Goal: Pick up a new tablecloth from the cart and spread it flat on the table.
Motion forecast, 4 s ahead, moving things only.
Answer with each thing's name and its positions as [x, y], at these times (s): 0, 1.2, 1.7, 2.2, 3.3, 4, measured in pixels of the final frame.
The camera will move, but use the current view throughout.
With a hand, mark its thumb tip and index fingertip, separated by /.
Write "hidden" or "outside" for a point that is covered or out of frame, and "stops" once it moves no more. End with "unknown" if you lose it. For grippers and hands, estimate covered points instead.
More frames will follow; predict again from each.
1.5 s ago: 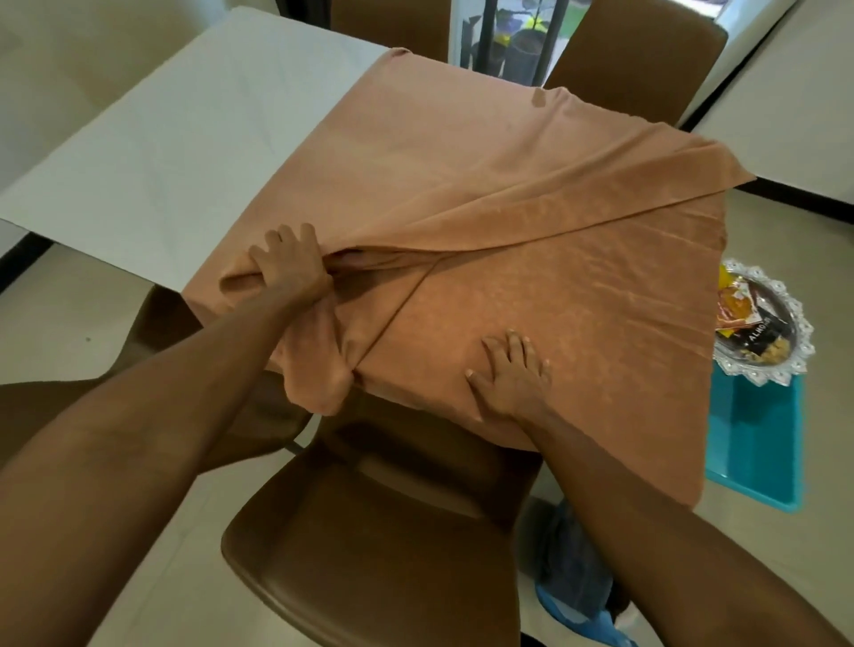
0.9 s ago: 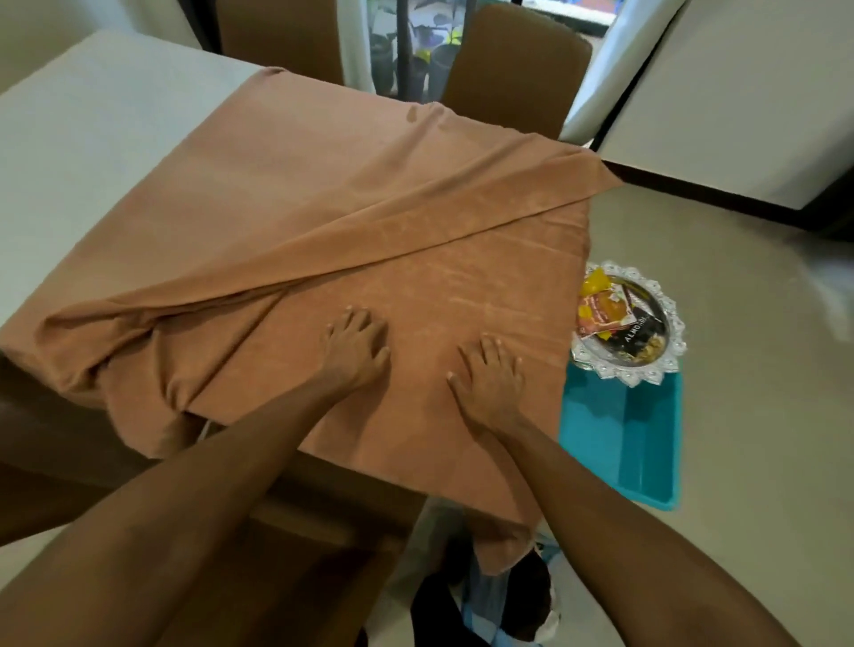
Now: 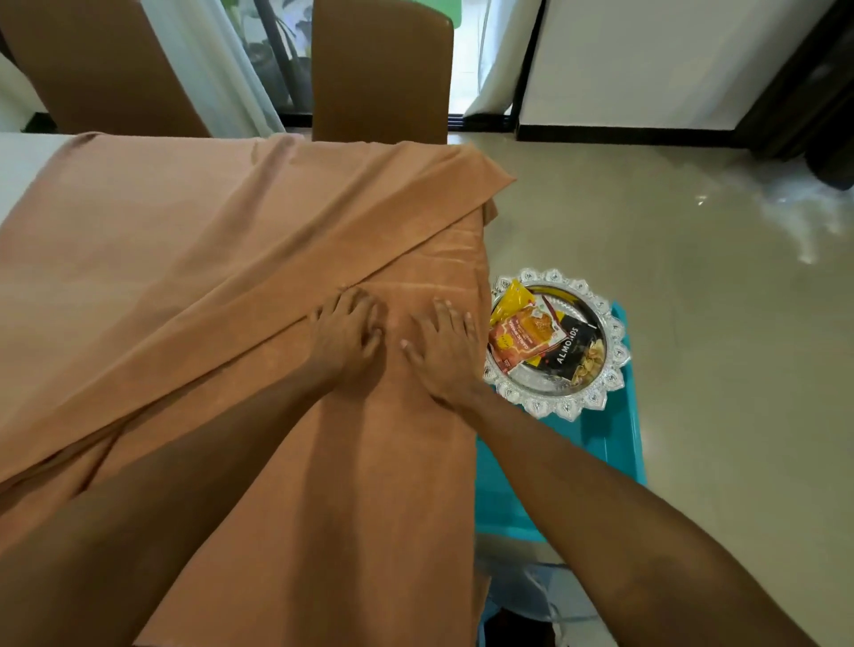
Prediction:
brown tablecloth: [260, 354] hidden [277, 268] [273, 265] [253, 289] [235, 341]

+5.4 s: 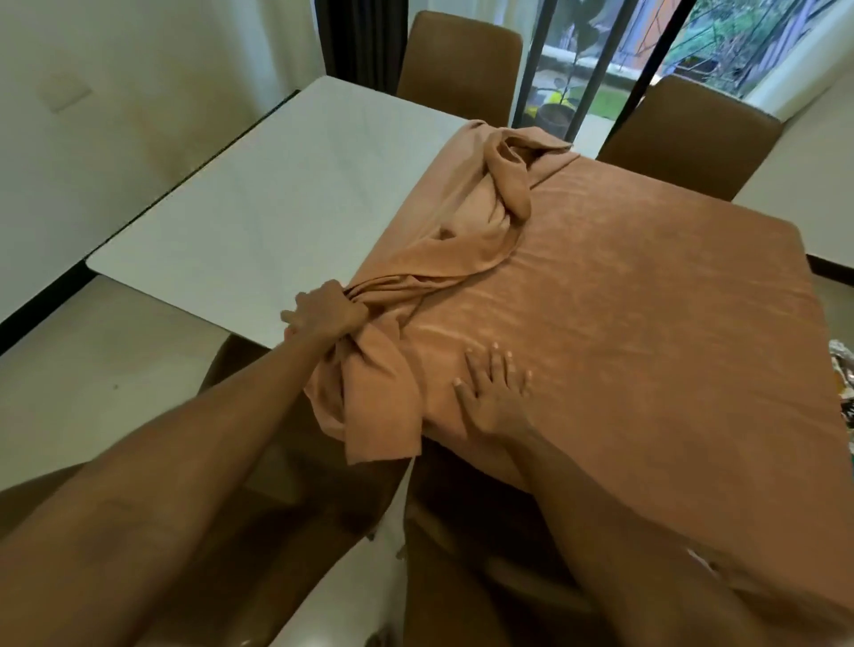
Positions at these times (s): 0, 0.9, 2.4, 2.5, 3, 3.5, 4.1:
brown tablecloth: [574, 327] [528, 295] [423, 257] [411, 253] [322, 203] [352, 208] [403, 226]
left hand: [357, 313]/[342, 303] [291, 305]/[296, 285] [221, 233]/[224, 227] [207, 225]/[202, 222] [122, 207]/[123, 205] [240, 198]/[269, 191] [303, 165]/[326, 153]
right hand: [460, 378]/[472, 348] [402, 360]/[414, 345] [285, 294]/[315, 284] [285, 295]/[314, 286] [271, 264]/[293, 270] [315, 224]/[334, 225] [350, 217]/[376, 228]

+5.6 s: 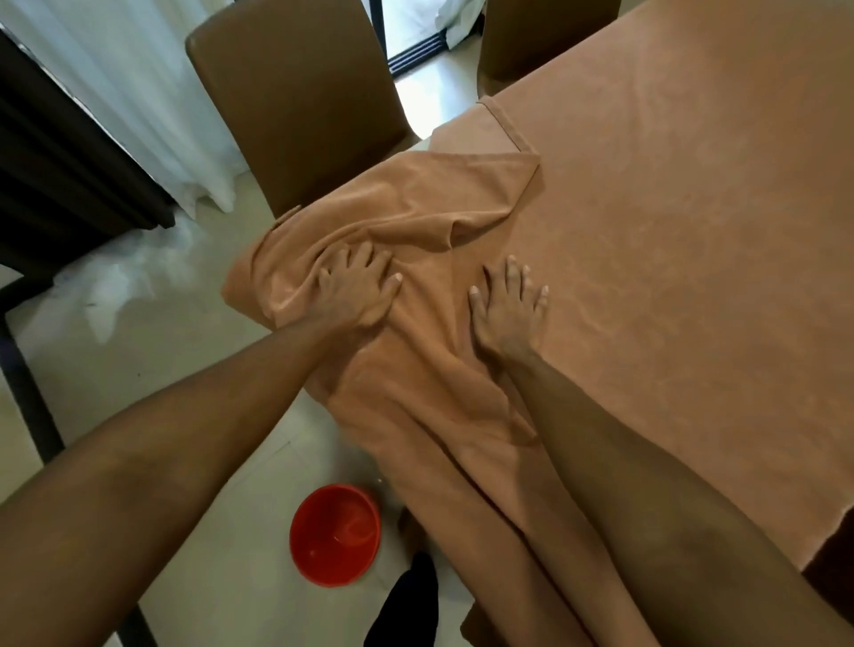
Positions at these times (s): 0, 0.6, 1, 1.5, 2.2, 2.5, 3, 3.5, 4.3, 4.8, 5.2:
brown tablecloth: [614, 280] [595, 271] [552, 275] [539, 259] [595, 293] [653, 320] [721, 351] [704, 347] [729, 375] [834, 417] outside
left hand: [398, 275]/[388, 255] [300, 272]/[274, 263] [323, 264]/[299, 236] [288, 227]/[267, 212] [331, 329]/[302, 303] [459, 453]/[432, 413] [533, 538]/[506, 492] [576, 582]/[567, 554] [613, 622]/[602, 568] outside/[607, 646] outside/[777, 646]
right hand: [478, 288]/[494, 267] [442, 276]/[457, 261] [362, 267]/[378, 240] [325, 230]/[347, 203] [381, 471]/[379, 431] [562, 452]/[573, 419] outside/[574, 611] [640, 568]/[642, 541] outside outside/[736, 604] outside

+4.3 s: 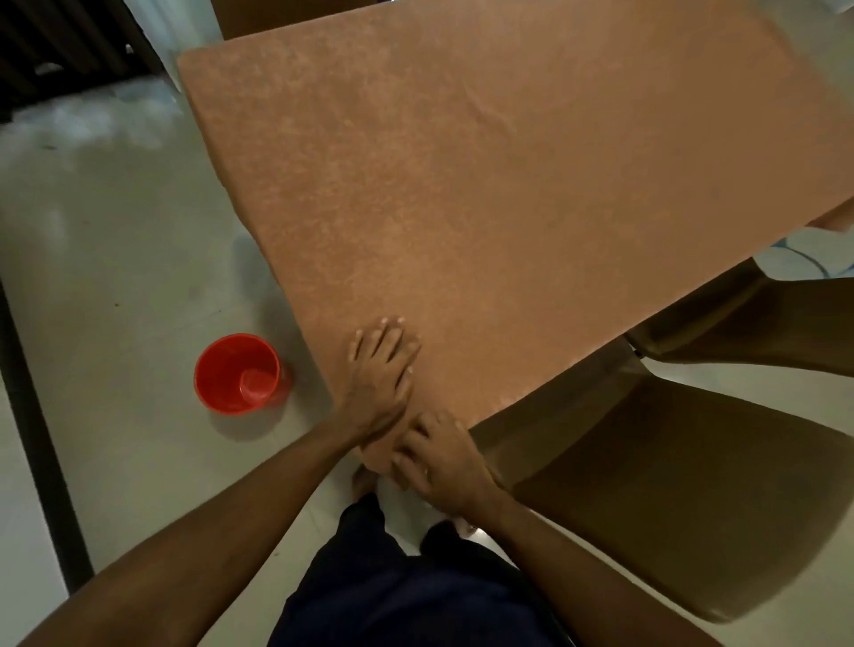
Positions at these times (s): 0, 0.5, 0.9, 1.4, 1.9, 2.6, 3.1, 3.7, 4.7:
brown tablecloth: [514, 173] [583, 223] [680, 218] [644, 170] [670, 144] [835, 81] [820, 69] [808, 79] [716, 116]
left hand: [406, 370]/[412, 340] [415, 420]/[397, 388] [529, 419]/[517, 399] [623, 310]/[600, 285] [728, 241]/[691, 225] [842, 183]/[815, 169] [853, 162]/[831, 139] outside [781, 143]/[752, 140]
right hand: [399, 452]/[408, 448] [513, 416]/[503, 379] [621, 394]/[611, 352] [679, 301]/[659, 276] [752, 227]/[731, 206] outside outside/[853, 139] outside [786, 114]/[762, 106]

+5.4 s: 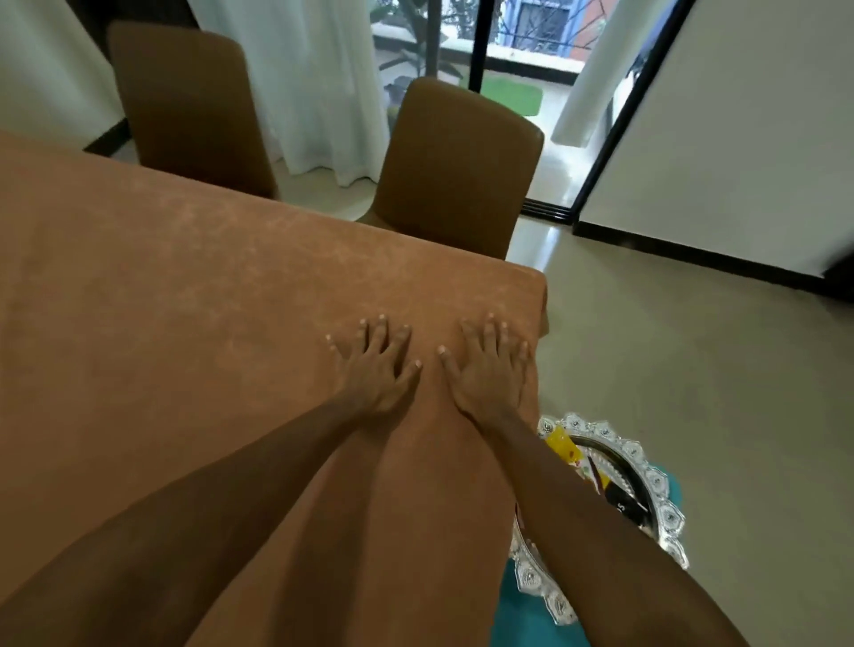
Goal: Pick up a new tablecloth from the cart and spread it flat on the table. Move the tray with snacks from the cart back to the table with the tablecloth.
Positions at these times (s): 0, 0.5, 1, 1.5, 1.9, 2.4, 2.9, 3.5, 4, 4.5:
brown tablecloth: [240, 374] [298, 339] [307, 337] [315, 328] [276, 395] [158, 499] [18, 562] [62, 574] [292, 353] [292, 353]
ornate silver tray: [614, 494] [614, 494] [614, 494] [614, 494] [614, 494] [614, 494] [614, 494] [614, 494] [614, 494] [585, 522]
left hand: [418, 357]/[403, 323] [465, 323]/[451, 289] [478, 293]/[465, 265] [489, 284]/[473, 257] [496, 523]/[497, 468] outside outside outside [545, 572]/[557, 520] [543, 466]/[528, 435]
right hand: [445, 349]/[467, 322] [503, 304]/[532, 284] [490, 292]/[516, 266] [499, 271]/[525, 255] [492, 306]/[516, 283] [423, 462]/[438, 425] outside outside [653, 613]/[681, 594] [643, 561]/[681, 547]

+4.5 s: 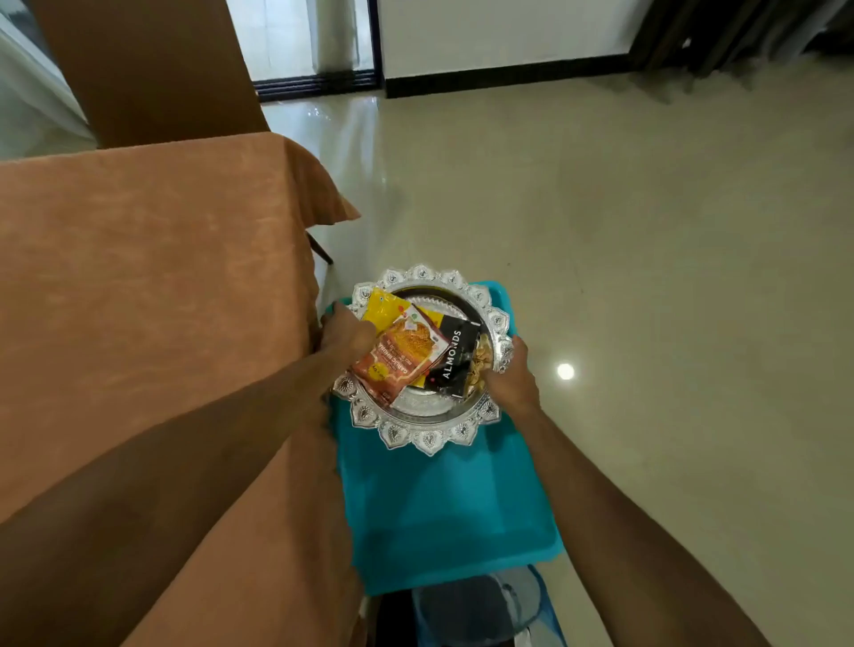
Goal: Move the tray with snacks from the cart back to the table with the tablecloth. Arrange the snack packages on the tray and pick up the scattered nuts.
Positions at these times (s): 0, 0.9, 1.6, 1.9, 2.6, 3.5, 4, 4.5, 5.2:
ornate silver tray: [422, 359] [415, 430] outside outside outside outside outside outside outside
orange snack packet: [399, 355] [399, 355] [399, 355] [399, 355] [399, 355] [399, 355] [399, 355] outside outside
yellow and black almond packet: [450, 354] [450, 354] [450, 354] [450, 354] [450, 354] [450, 354] [450, 354] [450, 354] outside
left hand: [361, 329]/[343, 308] [307, 398]/[274, 377] outside outside outside outside outside outside outside
right hand: [477, 364]/[509, 337] [517, 376]/[553, 349] outside outside outside outside outside outside outside

